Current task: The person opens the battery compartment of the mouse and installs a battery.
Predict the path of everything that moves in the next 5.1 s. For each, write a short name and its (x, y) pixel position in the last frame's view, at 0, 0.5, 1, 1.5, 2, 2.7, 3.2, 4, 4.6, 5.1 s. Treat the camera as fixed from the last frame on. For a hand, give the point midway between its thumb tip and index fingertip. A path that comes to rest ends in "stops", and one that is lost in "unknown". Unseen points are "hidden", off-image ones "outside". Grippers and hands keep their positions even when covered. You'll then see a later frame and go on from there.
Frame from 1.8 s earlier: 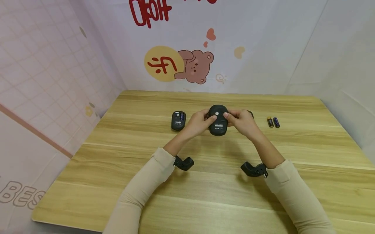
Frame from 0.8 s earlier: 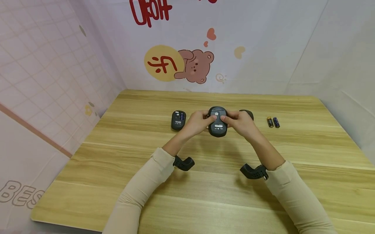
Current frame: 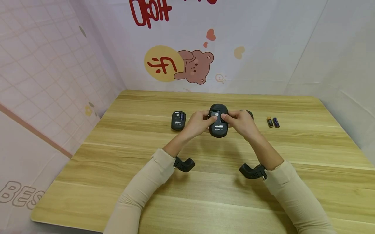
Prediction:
black wireless mouse: (219, 123) (218, 124) (220, 124) (221, 124) (220, 125) (218, 123) (211, 114) stops
curved black battery cover: (221, 108) (222, 107) (224, 105) (225, 103) (225, 104) (229, 97) (237, 100) (229, 120) (228, 124) (228, 124)
left hand: (218, 115) (218, 117) (219, 117) (219, 116) (219, 116) (216, 115) (208, 108) stops
right hand: (222, 114) (223, 114) (224, 114) (225, 113) (226, 111) (230, 107) (239, 108) (233, 125) (232, 129) (233, 129)

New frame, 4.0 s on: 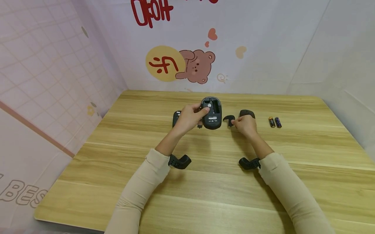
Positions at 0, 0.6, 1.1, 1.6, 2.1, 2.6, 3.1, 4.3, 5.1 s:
black wireless mouse: (212, 113) (213, 114) (213, 115) (213, 115) (214, 115) (215, 116) (217, 119) stops
black and gold battery: (272, 122) (272, 122) (272, 122) (272, 122) (272, 122) (272, 122) (272, 122) (270, 116) (257, 114)
left hand: (210, 107) (211, 108) (211, 109) (212, 109) (213, 109) (214, 110) (216, 112) stops
right hand: (234, 124) (234, 129) (234, 128) (234, 128) (234, 128) (247, 120) (275, 117) (270, 116) (257, 114)

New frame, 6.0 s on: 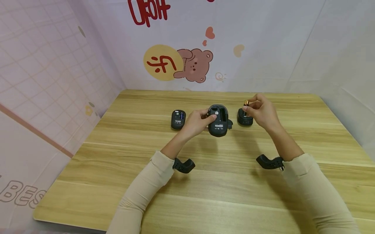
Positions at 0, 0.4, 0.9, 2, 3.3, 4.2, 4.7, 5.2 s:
black and gold battery: (246, 108) (241, 106) (235, 107) (226, 117) (226, 119) stops
right hand: (247, 105) (242, 104) (236, 103) (228, 108) (226, 113) (226, 112) (225, 113) (225, 115)

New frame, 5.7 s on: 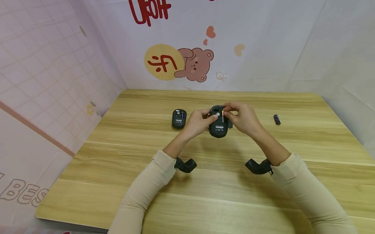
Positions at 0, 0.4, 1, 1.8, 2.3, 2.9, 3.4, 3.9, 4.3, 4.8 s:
black and gold battery: (224, 117) (224, 117) (223, 117) (224, 117) (226, 118) (220, 115) (216, 117) stops
left hand: (217, 112) (217, 112) (217, 112) (218, 112) (217, 113) (214, 111) (210, 115) stops
right hand: (224, 114) (224, 114) (223, 113) (225, 110) (226, 108) (230, 108) (230, 110) stops

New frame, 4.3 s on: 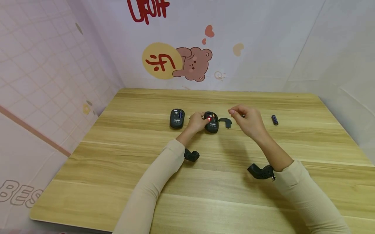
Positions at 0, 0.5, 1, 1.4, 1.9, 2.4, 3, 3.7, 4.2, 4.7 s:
black wireless mouse: (212, 122) (213, 120) (214, 120) (212, 114) stops
black wireless mouse: hidden hidden (244, 116) (244, 116) (244, 116) (243, 116) (243, 115) (242, 109) (237, 110) (235, 116)
left hand: (208, 116) (207, 116) (207, 115) (211, 108) (223, 110) (238, 116) (243, 119) (237, 110) (236, 104) (234, 107)
right hand: (230, 111) (231, 111) (233, 110) (241, 107) (244, 112) (243, 115) (245, 118) (244, 109) (241, 104) (239, 106)

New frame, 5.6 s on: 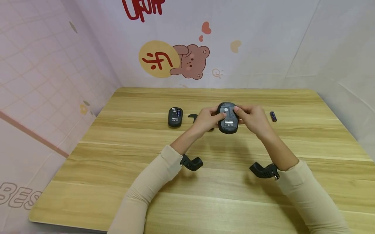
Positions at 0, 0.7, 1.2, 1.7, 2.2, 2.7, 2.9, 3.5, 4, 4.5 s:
curved black battery cover: (230, 106) (230, 105) (232, 103) (233, 102) (234, 100) (236, 98) (235, 97) (234, 98) (235, 97) (242, 92)
right hand: (235, 107) (233, 107) (235, 106) (235, 106) (237, 105) (238, 104) (238, 104) (239, 104) (238, 105) (246, 101)

